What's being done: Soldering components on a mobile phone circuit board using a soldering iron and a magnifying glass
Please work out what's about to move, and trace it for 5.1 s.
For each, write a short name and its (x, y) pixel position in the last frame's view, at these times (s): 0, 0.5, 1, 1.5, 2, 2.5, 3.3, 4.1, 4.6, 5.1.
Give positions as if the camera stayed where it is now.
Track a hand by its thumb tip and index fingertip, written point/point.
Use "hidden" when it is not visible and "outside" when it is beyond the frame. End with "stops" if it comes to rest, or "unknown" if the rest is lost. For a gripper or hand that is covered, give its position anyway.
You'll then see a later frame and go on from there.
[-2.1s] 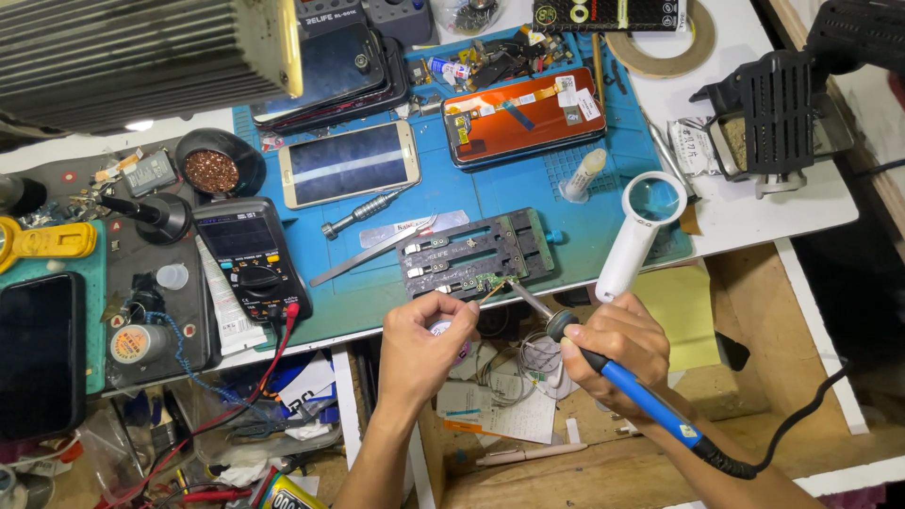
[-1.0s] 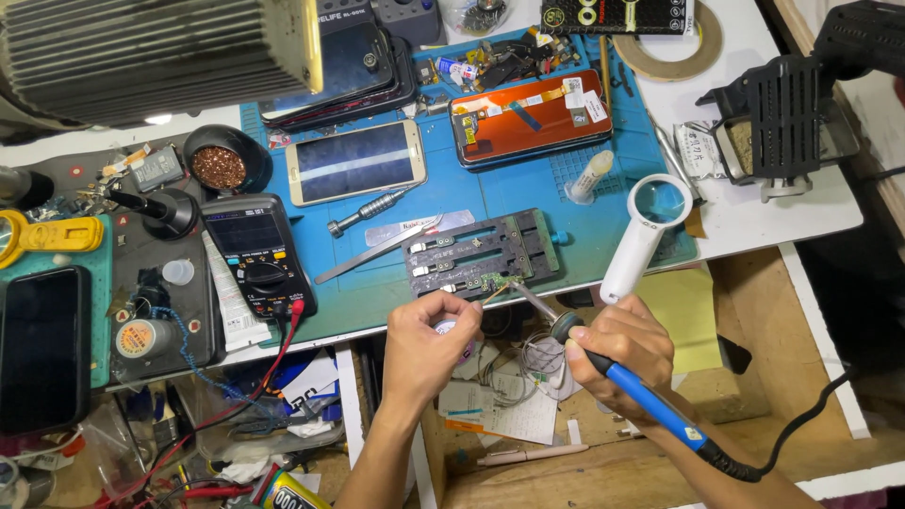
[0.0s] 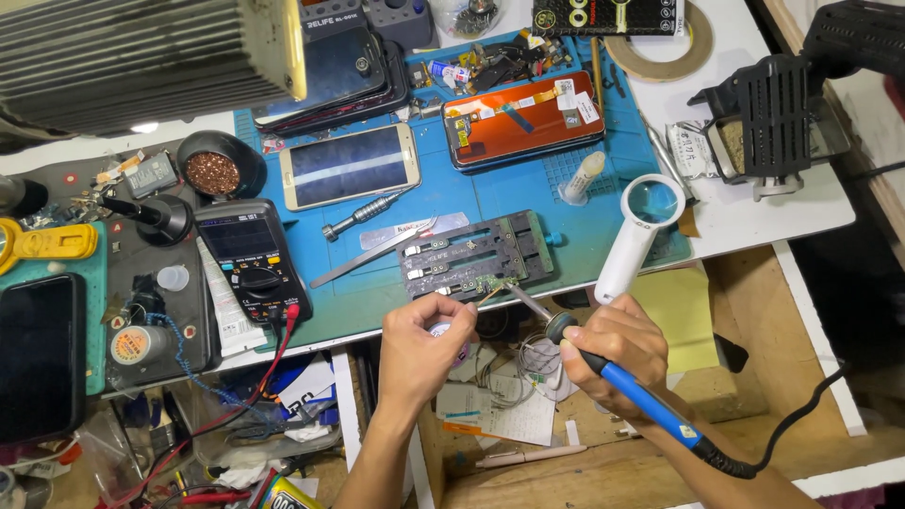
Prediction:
blue-handled soldering iron: (615, 375) (617, 375) (618, 376) (626, 381) (670, 321) outside outside outside hidden hidden
small spool of desoldering wick: (447, 338) (448, 337) (446, 338) (446, 337) (360, 321) (400, 341) hidden hidden hidden (360, 355)
left hand: (477, 310)/(478, 327) (479, 310)/(479, 325) (478, 309)/(480, 324) (472, 307)/(473, 332) (378, 284)/(386, 300) (430, 307)/(427, 308) (486, 334)/(485, 339) (498, 372)/(500, 377) (543, 435)/(553, 432) (386, 306)/(378, 310)
right hand: (560, 341)/(564, 340) (561, 341)/(565, 340) (565, 339)/(568, 338) (571, 340)/(576, 345) (666, 337)/(677, 331) (798, 283)/(805, 296) outside outside (565, 398)/(542, 374) (613, 304)/(672, 267)

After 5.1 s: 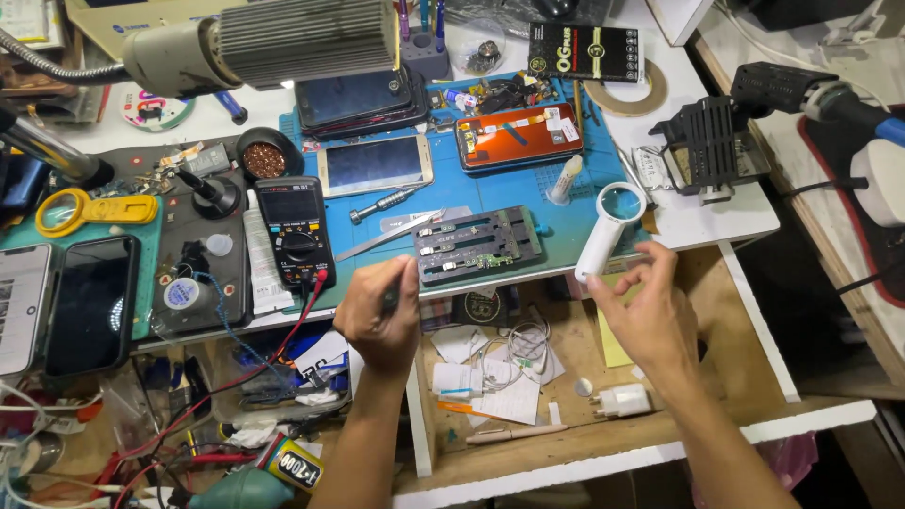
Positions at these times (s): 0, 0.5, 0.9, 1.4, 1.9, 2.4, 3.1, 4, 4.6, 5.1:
white magnifying glass: (608, 230) (605, 225) (637, 238) (546, 253) (541, 291) (548, 298) stops
small spool of desoldering wick: (390, 297) hidden hidden hidden (376, 284) stops
left hand: (414, 259)/(408, 261) (445, 267)/(441, 267) (436, 263)/(434, 264) (396, 251)/(394, 253) (391, 251)/(390, 254) stops
right hand: (592, 281)/(639, 253) (592, 262)/(625, 242) (631, 287)/(666, 269) (578, 288)/(574, 243) (579, 313)/(563, 277) (584, 317)/(571, 279) stops

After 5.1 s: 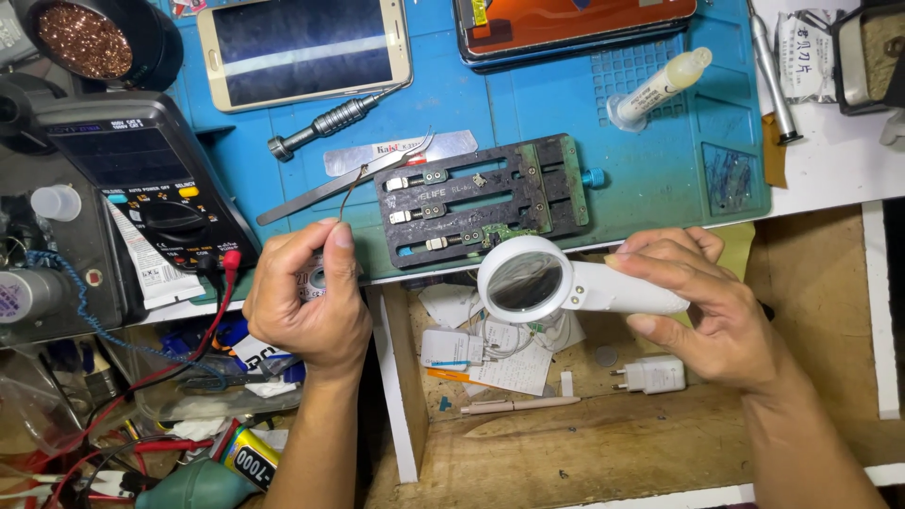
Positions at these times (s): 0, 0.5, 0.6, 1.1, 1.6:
white magnifying glass: (577, 286) (648, 234) (691, 226) (774, 210) (712, 180)
small spool of desoldering wick: (317, 277) (312, 279) (309, 279) (290, 283) (303, 284)
right hand: (630, 323)/(619, 267) (715, 287)/(693, 221) (767, 274)/(736, 220) (811, 238)/(819, 218) (711, 208)/(752, 221)

